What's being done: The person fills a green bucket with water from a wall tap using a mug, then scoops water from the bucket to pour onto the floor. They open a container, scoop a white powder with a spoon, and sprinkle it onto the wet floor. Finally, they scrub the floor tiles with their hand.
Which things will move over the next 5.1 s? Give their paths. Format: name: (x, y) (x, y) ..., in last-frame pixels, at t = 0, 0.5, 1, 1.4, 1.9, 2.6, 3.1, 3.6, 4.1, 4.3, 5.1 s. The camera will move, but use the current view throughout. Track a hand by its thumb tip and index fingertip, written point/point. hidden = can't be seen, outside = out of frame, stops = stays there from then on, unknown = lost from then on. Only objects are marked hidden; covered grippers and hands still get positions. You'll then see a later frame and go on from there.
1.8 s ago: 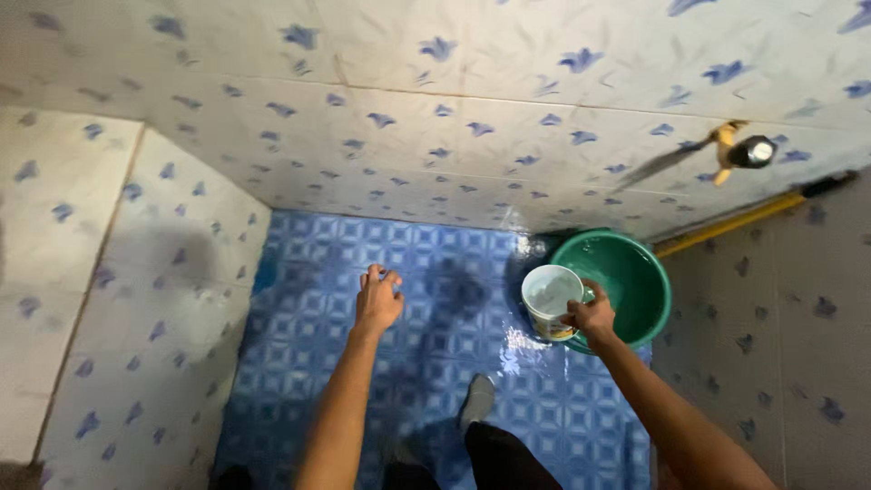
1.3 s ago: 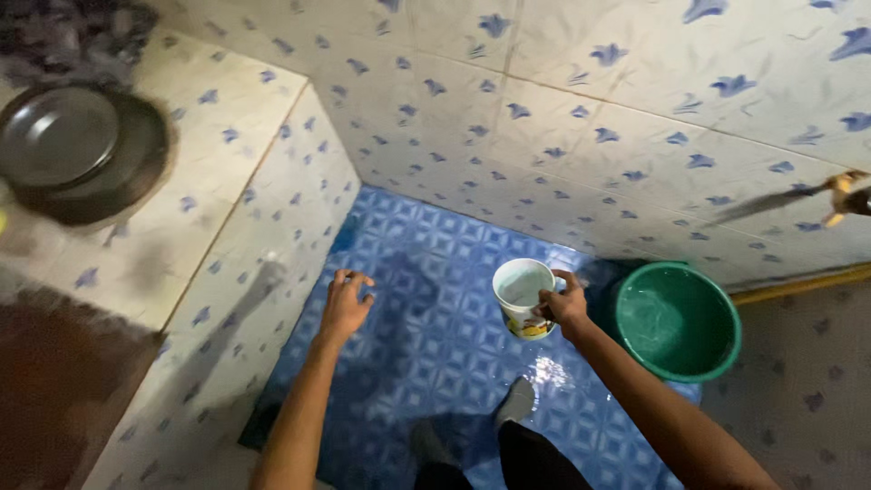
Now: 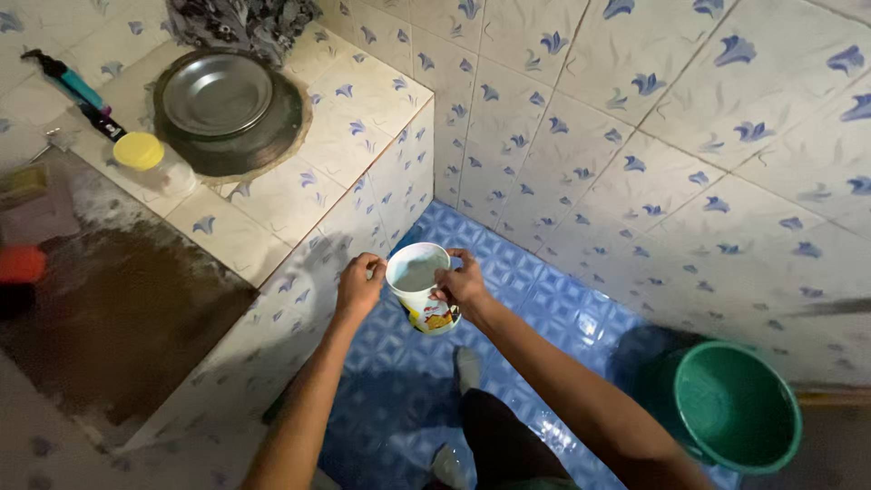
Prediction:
white plastic tub mug with yellow label: (423, 287) (442, 219) (415, 194) (396, 199) (385, 205) (413, 210) (419, 221) (424, 216) (421, 202) (425, 205) (496, 230)
left hand: (384, 261)/(379, 259) (420, 211)/(419, 200) (396, 216)/(397, 192) (374, 207)/(372, 200) (367, 210)/(373, 206) (412, 215)/(418, 213) (431, 218)/(435, 217) (430, 216)/(434, 216) (425, 203)/(427, 201) (421, 206)/(423, 203) (429, 207)/(438, 201)
right hand: (436, 273)/(447, 256) (451, 212)/(461, 196) (432, 189)/(437, 174) (415, 201)/(424, 187) (405, 212)/(411, 200) (439, 202)/(428, 202) (455, 210)/(451, 210) (468, 202)/(464, 207) (452, 192)/(456, 194) (440, 210)/(443, 195) (510, 238)/(523, 222)

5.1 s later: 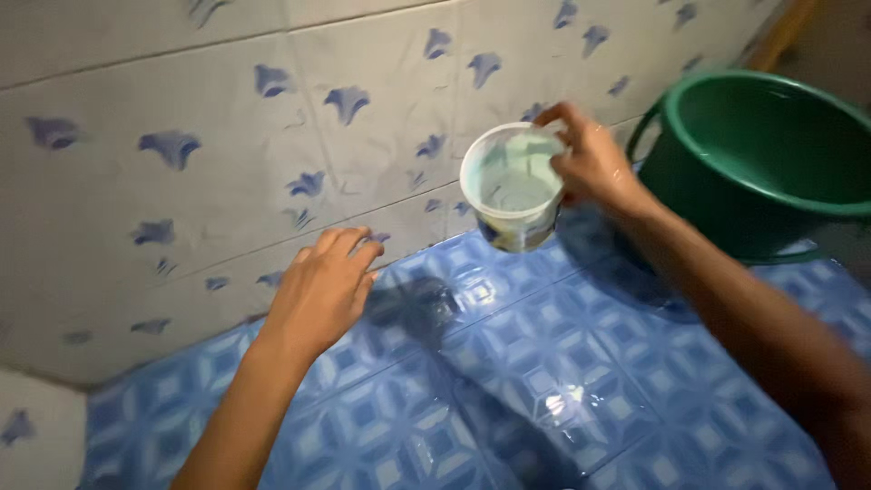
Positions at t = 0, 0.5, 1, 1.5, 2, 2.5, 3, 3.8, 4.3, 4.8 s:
white plastic tub mug with yellow label: (514, 186) (795, 124) (827, 122) (853, 118) outside hidden hidden hidden hidden hidden
blue mesh scrubber: (115, 451) (115, 451) (115, 451) (115, 451) (115, 451) (115, 451) (115, 451) (161, 391) (263, 406) (344, 327)
left hand: (374, 276)/(377, 250) (458, 244)/(473, 178) (430, 249)/(436, 178) (418, 258)/(421, 191) (364, 280)/(365, 218) (166, 376)/(150, 316) (90, 424)/(110, 393) (97, 360)/(101, 337) (84, 404)/(91, 385) (156, 385)/(173, 363)
right hand: (558, 165)/(543, 121) (828, 89)/(846, 44) (797, 111)/(802, 77) (797, 122)/(800, 88) (742, 107)/(779, 69) (454, 196)/(448, 168) (251, 333)/(231, 323) (186, 444)/(173, 411) (256, 440)/(234, 439) (322, 326)/(313, 326)

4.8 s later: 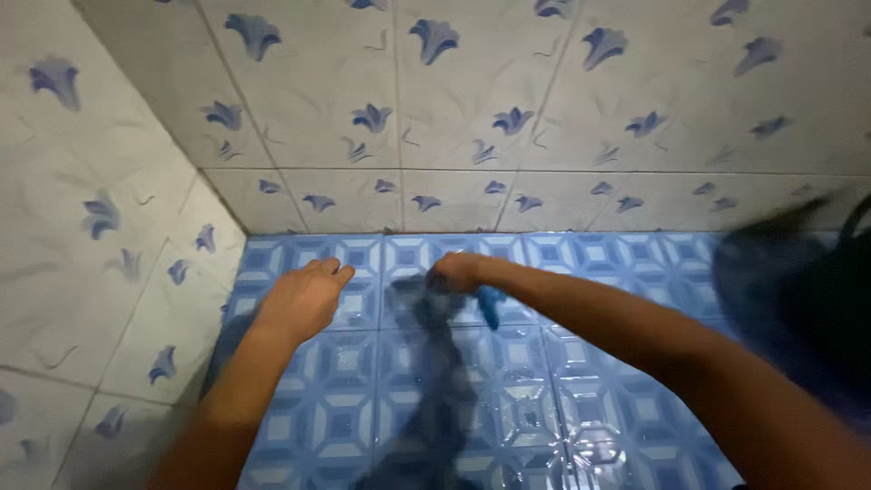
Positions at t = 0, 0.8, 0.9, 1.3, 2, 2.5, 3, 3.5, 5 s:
blue mesh scrubber: (478, 298) (477, 329) (493, 310) (530, 304) (647, 326) (597, 345) (583, 350) (608, 364) (576, 312)
left hand: (328, 292)/(343, 278) (346, 314)/(360, 302) (351, 319)/(367, 304) (367, 307)/(380, 293) (434, 295)/(446, 274) (502, 284)/(518, 270) (509, 302)/(525, 296) (494, 333)/(511, 328) (465, 280)/(480, 273)
right hand: (444, 289)/(432, 286) (445, 350)/(428, 327) (464, 322)/(451, 299) (498, 311)/(495, 279) (615, 322)/(626, 292) (568, 347)/(571, 313) (583, 381)/(577, 343) (609, 344)/(594, 318) (550, 332)/(558, 293)

